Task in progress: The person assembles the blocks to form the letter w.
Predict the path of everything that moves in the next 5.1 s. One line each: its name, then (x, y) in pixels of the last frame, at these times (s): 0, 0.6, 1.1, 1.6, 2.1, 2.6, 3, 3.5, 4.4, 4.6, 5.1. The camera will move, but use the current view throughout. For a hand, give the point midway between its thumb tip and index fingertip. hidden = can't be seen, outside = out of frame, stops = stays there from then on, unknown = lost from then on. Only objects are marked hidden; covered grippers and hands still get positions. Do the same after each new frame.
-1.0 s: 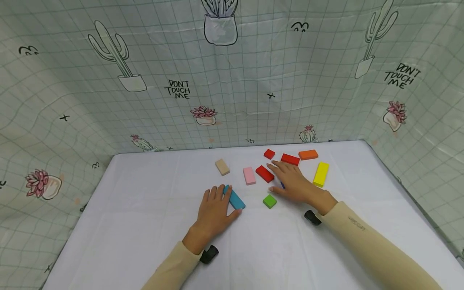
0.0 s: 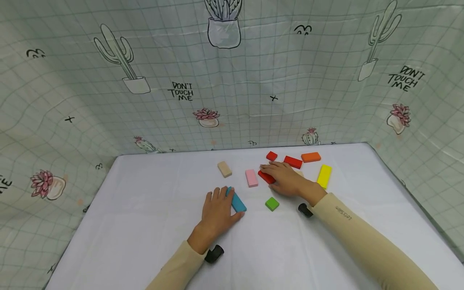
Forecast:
long teal block: (236, 201) (236, 200) (233, 200) (208, 200) (190, 204) stops
red rectangular block: (266, 176) (266, 177) (265, 178) (265, 177) (265, 177) (265, 178) (265, 178) (264, 179) (236, 184) (227, 185) (206, 185)
left hand: (240, 200) (240, 200) (237, 200) (213, 199) (195, 203) stops
right hand: (266, 177) (265, 178) (265, 178) (266, 178) (266, 178) (266, 178) (266, 178) (265, 179) (237, 186) (228, 187) (208, 185)

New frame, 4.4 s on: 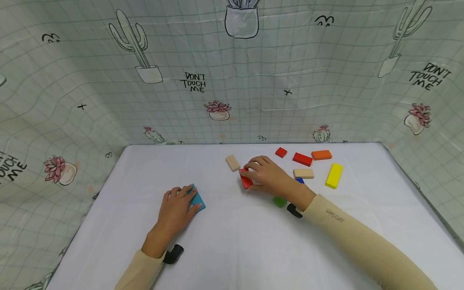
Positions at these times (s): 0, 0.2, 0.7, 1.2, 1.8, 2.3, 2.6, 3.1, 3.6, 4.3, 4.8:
red rectangular block: (246, 179) (236, 180) (215, 179) (202, 175) (195, 174) (191, 177) stops
right hand: (246, 181) (237, 182) (216, 179) (203, 176) (194, 174) (192, 174) (190, 175) (188, 176) (206, 175) (254, 180) (276, 192)

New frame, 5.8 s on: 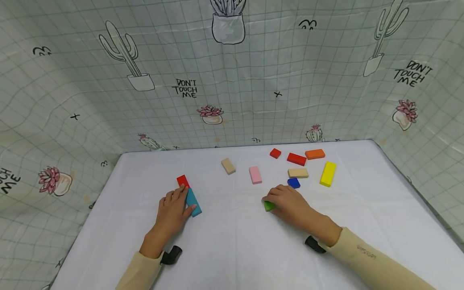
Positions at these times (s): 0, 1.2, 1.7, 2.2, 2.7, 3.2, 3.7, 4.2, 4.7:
green square block: (269, 205) (219, 213) (210, 214) (206, 214) stops
right hand: (269, 205) (220, 213) (210, 214) (208, 213) (206, 214) (206, 214) (225, 195) (253, 176) (254, 175)

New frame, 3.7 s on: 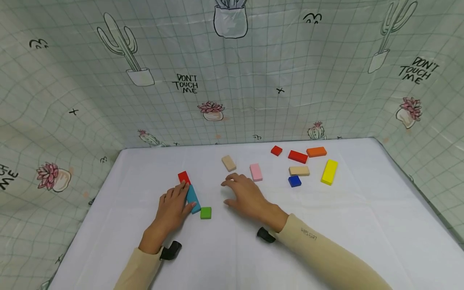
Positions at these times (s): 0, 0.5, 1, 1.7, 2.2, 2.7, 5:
pink rectangular block: (256, 172) (256, 172) (256, 173) (255, 175) (249, 180) (234, 189) (216, 199)
right hand: (226, 193) (254, 173) (255, 172) (255, 175) (248, 179) (235, 190) (217, 199)

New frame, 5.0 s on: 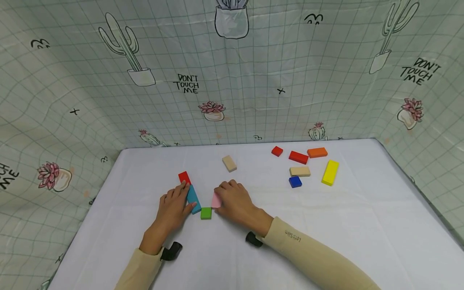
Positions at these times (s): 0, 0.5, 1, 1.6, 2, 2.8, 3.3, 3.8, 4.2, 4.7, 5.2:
plain wooden block: (229, 164) (229, 164) (229, 164) (229, 164) (228, 164) (231, 167) (226, 176) (222, 179) stops
right hand: (218, 199) (225, 185) (233, 171) (229, 165) (228, 164) (231, 168) (226, 176) (222, 179) stops

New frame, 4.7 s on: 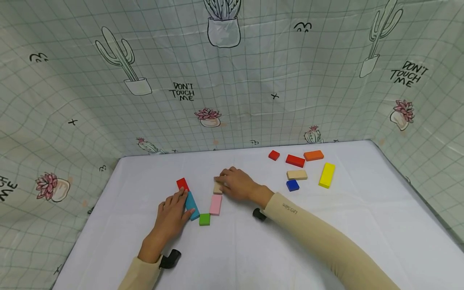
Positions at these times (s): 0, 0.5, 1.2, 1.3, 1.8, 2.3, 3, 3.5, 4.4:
left hand: (193, 200) (193, 200) (194, 200) (193, 201) (198, 198) (217, 195) (219, 195) stops
right hand: (220, 183) (219, 184) (226, 183) (229, 182) (250, 180) (275, 181) (293, 188) stops

